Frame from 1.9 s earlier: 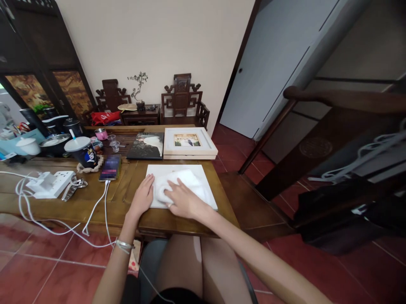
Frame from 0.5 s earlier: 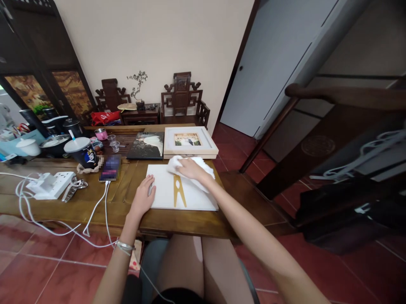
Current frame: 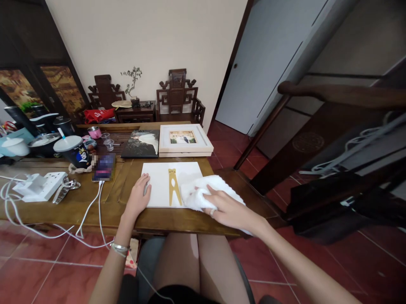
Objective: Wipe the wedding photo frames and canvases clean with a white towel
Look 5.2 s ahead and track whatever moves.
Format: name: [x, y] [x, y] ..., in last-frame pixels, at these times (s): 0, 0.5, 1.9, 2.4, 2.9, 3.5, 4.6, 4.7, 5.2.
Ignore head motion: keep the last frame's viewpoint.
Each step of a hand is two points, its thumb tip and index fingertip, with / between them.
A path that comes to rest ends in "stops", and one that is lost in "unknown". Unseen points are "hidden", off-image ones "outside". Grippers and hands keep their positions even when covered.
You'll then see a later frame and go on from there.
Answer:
white towel: [213, 193] [198, 168] [211, 194] [197, 166] [208, 193] [204, 179] [207, 197] [210, 203] [194, 164]
right hand: [207, 208]/[203, 209] [189, 173]/[188, 175] [204, 212]/[200, 213] [189, 171]/[189, 173] [205, 209]/[202, 212] [194, 190]/[194, 192] [202, 219]/[194, 218] [208, 228]/[197, 228] [185, 166]/[186, 168]

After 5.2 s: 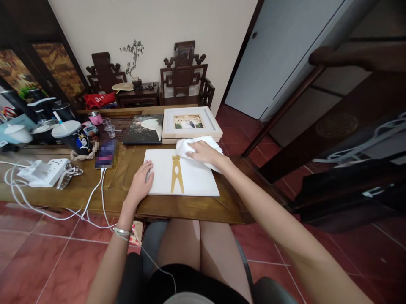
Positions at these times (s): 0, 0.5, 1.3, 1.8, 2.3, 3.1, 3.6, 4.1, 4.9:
white towel: [199, 150] [215, 192] [187, 191] [176, 159] [180, 175] [178, 163] [171, 150] [216, 174] [212, 167]
right hand: [189, 152]/[190, 155] [209, 214]/[202, 215] [176, 215]/[169, 211] [162, 168]/[160, 165] [169, 193]/[166, 187] [166, 172]/[167, 170] [160, 149]/[160, 150] [206, 180]/[208, 184] [200, 179]/[199, 181]

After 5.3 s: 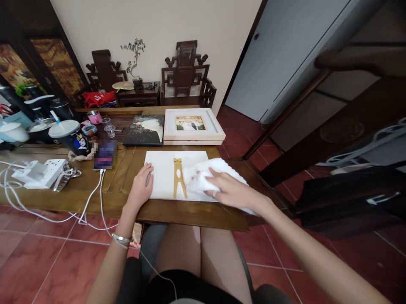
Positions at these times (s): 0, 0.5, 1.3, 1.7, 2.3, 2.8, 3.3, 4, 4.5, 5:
white towel: [216, 179] [207, 163] [204, 158] [213, 185] [190, 167] [193, 174] [191, 194] [186, 180] [180, 160] [184, 190]
right hand: [208, 190]/[206, 192] [196, 171]/[197, 174] [193, 161]/[195, 164] [207, 205]/[201, 206] [187, 178]/[173, 176] [191, 190]/[174, 184] [195, 218]/[173, 214] [179, 203]/[165, 196] [177, 172]/[164, 166] [181, 213]/[165, 209]

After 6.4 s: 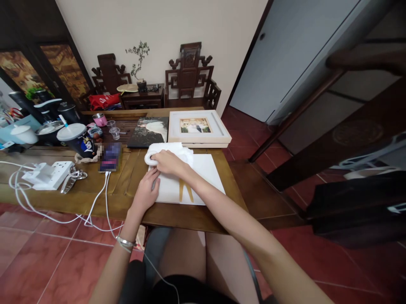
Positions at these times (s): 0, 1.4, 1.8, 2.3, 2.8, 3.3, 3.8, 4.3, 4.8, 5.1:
white towel: [169, 155] [212, 165] [223, 189] [209, 161] [220, 181] [216, 170] [222, 182] [218, 178] [214, 175] [200, 176]
right hand: [159, 164]/[155, 165] [218, 180]/[200, 178] [241, 210]/[218, 212] [204, 174]/[197, 173] [218, 199]/[208, 199] [207, 184]/[203, 183] [216, 197]/[209, 199] [211, 192]/[203, 192] [203, 181]/[199, 184] [189, 194]/[180, 189]

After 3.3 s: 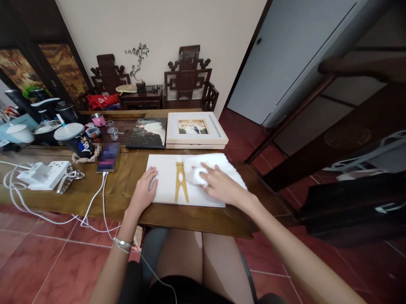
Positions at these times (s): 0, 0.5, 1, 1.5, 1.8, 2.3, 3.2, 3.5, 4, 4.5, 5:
white towel: [213, 171] [218, 183] [215, 179] [211, 176] [197, 177] [198, 181] [192, 174] [188, 173] [186, 177] [181, 197] [172, 160]
left hand: [157, 180]/[160, 173] [157, 180]/[161, 173] [157, 180]/[161, 173] [157, 180]/[161, 173] [157, 180]/[160, 173] [157, 180]/[160, 173] [157, 180]/[159, 171] [156, 179]/[158, 169] [156, 180]/[158, 170] [146, 172]/[151, 163] [157, 180]/[160, 171]
right hand: [204, 184]/[200, 183] [212, 198]/[206, 199] [208, 193]/[200, 193] [200, 181]/[197, 185] [187, 195]/[178, 190] [193, 197]/[182, 193] [181, 188]/[174, 182] [176, 193]/[167, 186] [177, 196]/[169, 188] [167, 225]/[157, 218] [160, 167]/[158, 166]

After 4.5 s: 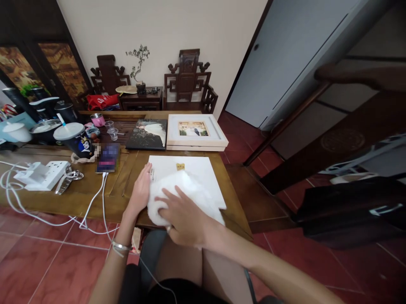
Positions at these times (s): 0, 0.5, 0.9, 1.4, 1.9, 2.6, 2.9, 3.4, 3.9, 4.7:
white towel: [183, 198] [173, 161] [193, 159] [225, 199] [210, 162] [217, 178] [208, 162] [221, 198] [210, 164] [212, 167]
left hand: [147, 173]/[152, 164] [158, 181]/[160, 172] stops
right hand: [168, 226]/[158, 220] [161, 168]/[158, 167] [179, 158]/[179, 159] [227, 218]/[218, 221] [199, 168]/[199, 171] [207, 188]/[206, 191] [198, 170]/[196, 170] [225, 223]/[214, 224] [199, 173]/[197, 172] [202, 180]/[199, 178]

